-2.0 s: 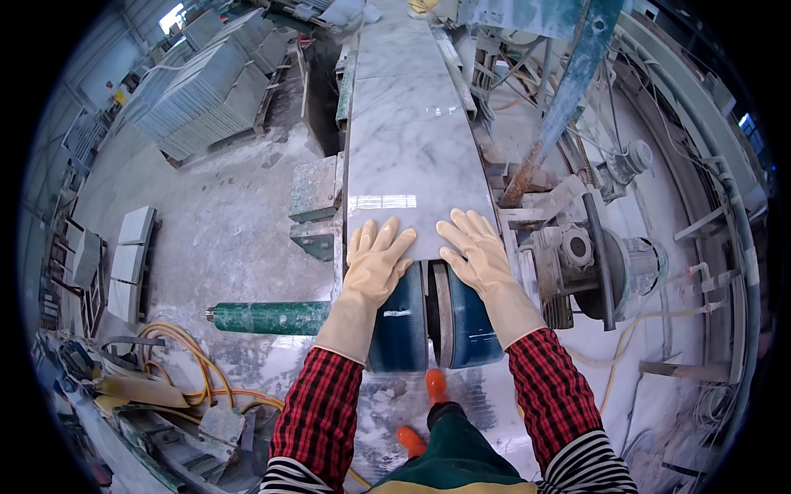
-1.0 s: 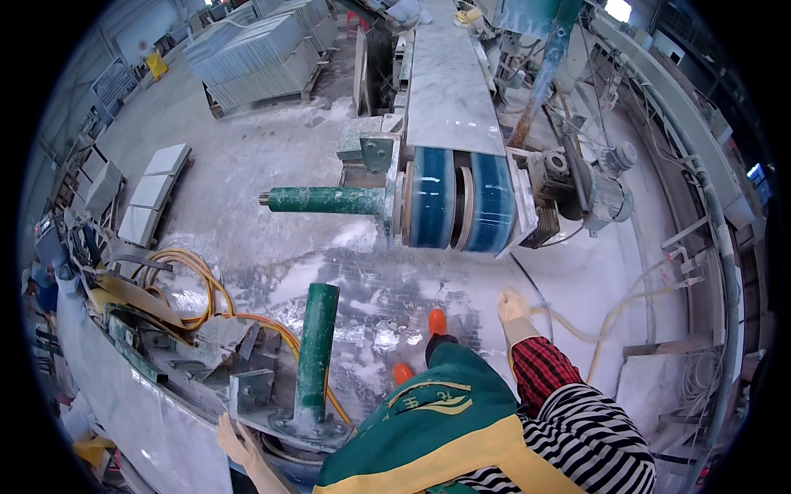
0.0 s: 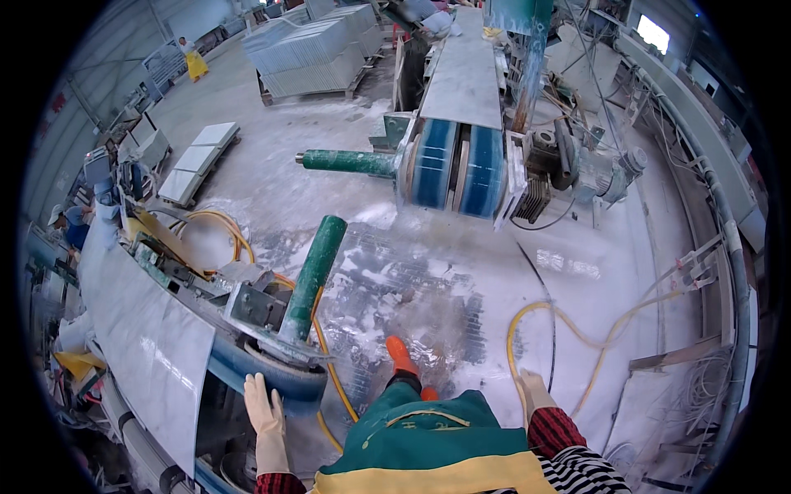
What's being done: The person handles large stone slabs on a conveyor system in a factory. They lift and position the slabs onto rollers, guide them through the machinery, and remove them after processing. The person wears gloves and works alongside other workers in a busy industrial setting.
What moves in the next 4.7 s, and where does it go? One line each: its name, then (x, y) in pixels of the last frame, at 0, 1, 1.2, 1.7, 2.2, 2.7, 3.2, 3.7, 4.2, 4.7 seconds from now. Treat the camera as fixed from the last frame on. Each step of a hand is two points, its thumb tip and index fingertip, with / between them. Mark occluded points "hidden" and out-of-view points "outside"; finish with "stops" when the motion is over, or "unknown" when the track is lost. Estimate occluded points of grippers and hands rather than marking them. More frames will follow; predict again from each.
left hand: (273, 393)/(257, 375) (244, 448)/(226, 441) (229, 464)/(219, 463) (232, 465)/(219, 462) (234, 467)/(222, 464) (235, 472)/(225, 469) (238, 474)/(227, 471) stops
right hand: (518, 368)/(518, 377) (407, 325)/(410, 321) (342, 327)/(342, 318) (251, 365)/(247, 345) (228, 356)/(218, 341) (227, 363)/(217, 346) (220, 365)/(207, 352) (226, 361)/(209, 350) (220, 368)/(205, 358) (227, 365)/(212, 356)

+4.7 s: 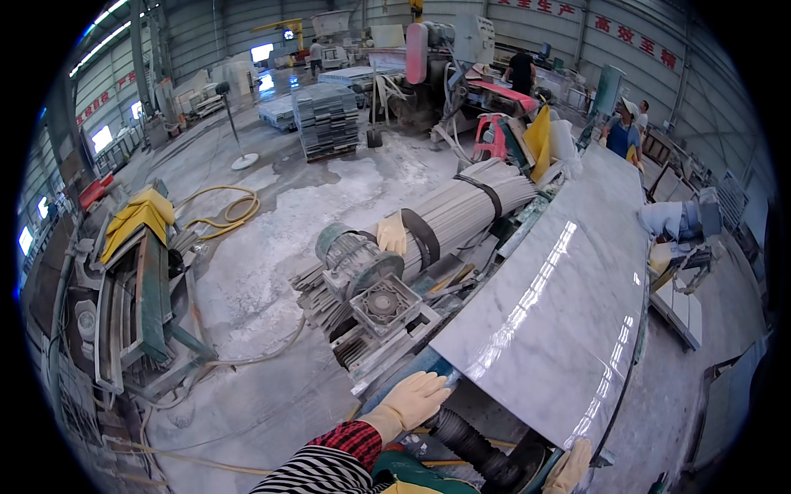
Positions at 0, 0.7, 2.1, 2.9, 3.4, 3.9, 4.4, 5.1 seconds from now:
white marble slab: (544, 354) (544, 354) (539, 364) (539, 364) (538, 366) (538, 371) stops
left hand: (437, 405)/(447, 392) (435, 407)/(445, 394) (463, 392)/(483, 369) (465, 389)/(483, 371) (464, 390)/(482, 372) (462, 392)/(481, 375) (459, 394)/(479, 376) (457, 396)/(475, 378)

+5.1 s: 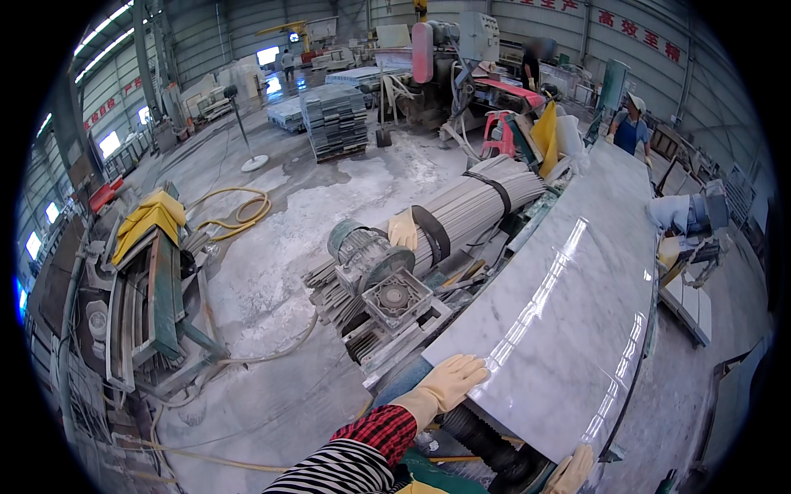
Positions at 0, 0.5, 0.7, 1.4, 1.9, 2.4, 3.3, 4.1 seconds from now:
white marble slab: (544, 368) (542, 370) (542, 372) (540, 374) (539, 376) (536, 379) (541, 396) (567, 347)
left hand: (468, 389)/(486, 371) (467, 390)/(483, 374) (466, 390)/(483, 375) (464, 393)/(478, 379) (460, 396)/(477, 381) (457, 397)/(475, 382) (476, 406)/(505, 401) (464, 356)/(502, 340)
right hand: (569, 456)/(585, 443) (568, 458)/(582, 448) (568, 459)/(580, 450) (564, 462)/(580, 450) (562, 465)/(578, 453) (559, 468)/(575, 456) outside/(547, 489) outside/(534, 487)

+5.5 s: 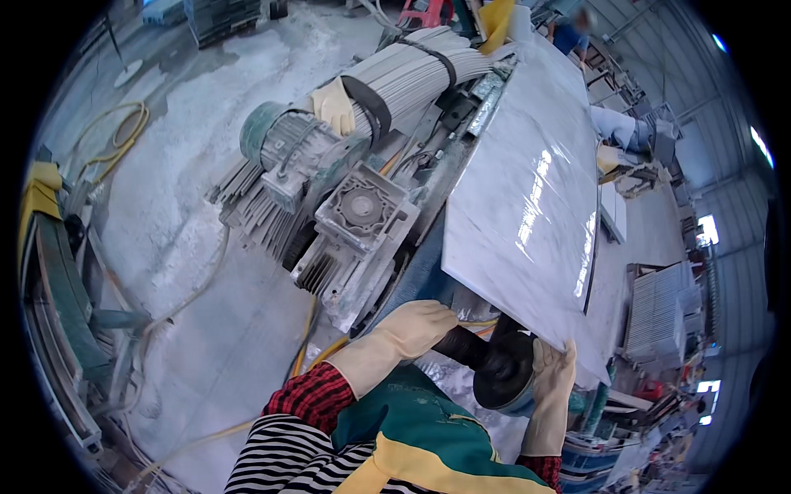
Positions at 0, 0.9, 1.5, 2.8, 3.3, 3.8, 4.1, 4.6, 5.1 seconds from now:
white marble slab: (519, 253) (502, 294) (476, 348) (592, 448) (571, 479) (568, 475) (579, 477) (588, 472) (601, 474)
left hand: (447, 338)/(452, 329) (437, 315)/(435, 298) (417, 351)/(419, 333) (578, 397)/(561, 389) (566, 436)/(552, 427) (557, 424)/(542, 414) (566, 430)/(552, 426) (576, 434)/(565, 431) (582, 451)/(586, 446)
right hand: (572, 336)/(556, 330) (543, 347)/(531, 337) (450, 404)/(437, 400) (561, 456)/(555, 453) (545, 486)/(539, 483) (498, 493)/(492, 487) outside/(500, 493) outside/(512, 492) (539, 493)/(524, 489)

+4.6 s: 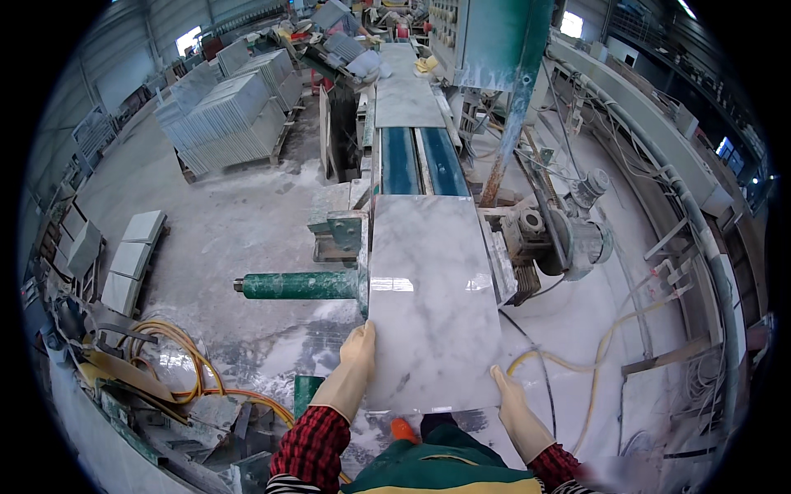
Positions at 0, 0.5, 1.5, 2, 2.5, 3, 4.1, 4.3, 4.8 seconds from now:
white marble slab: (433, 296) (432, 248) (426, 189) (421, 169) (423, 165) (422, 163) (410, 163) stops
left hand: (369, 322)/(370, 330) (394, 310)/(384, 289) (418, 288)/(427, 266) (414, 253)/(424, 232) (413, 244)/(422, 224) (412, 241)/(423, 224) outside outside outside
right hand: (490, 374)/(490, 377) (488, 321)/(484, 334) (449, 280)/(448, 257) (446, 247)/(442, 225) (442, 239)/(441, 217) (441, 229)/(447, 210) (483, 358)/(484, 351) (461, 385)/(457, 378) (548, 445)/(546, 451)

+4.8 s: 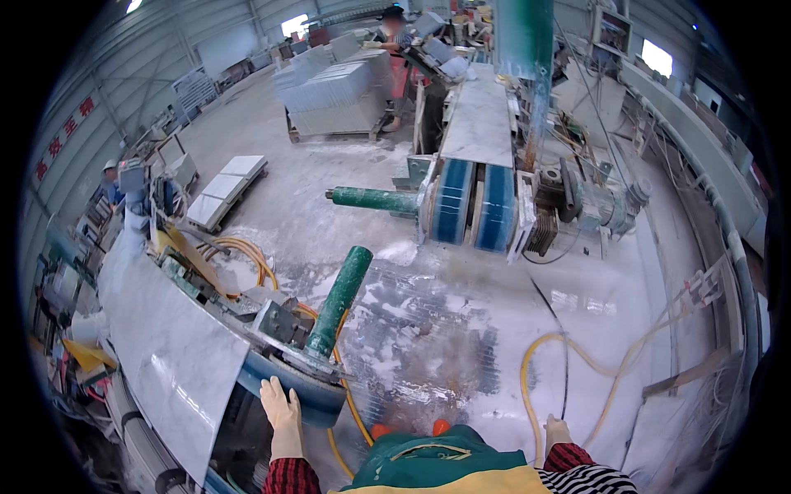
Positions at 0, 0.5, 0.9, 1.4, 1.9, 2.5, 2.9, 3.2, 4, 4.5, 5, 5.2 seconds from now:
left hand: (293, 392)/(273, 377) (266, 416)/(248, 405) (238, 461)/(208, 455) (237, 460)/(211, 455) (239, 464)/(212, 454) (238, 469)/(217, 454) (227, 457)/(212, 444) (230, 459)/(211, 445) (227, 460)/(210, 447) (229, 461)/(211, 449) stops
right hand: (547, 412)/(545, 423) (453, 353)/(460, 354) (347, 338)/(348, 328) (271, 365)/(269, 363) (247, 370)/(244, 361) (244, 369)/(236, 362) (254, 358)/(242, 350) (254, 357)/(247, 347) (259, 358)/(249, 347) stops

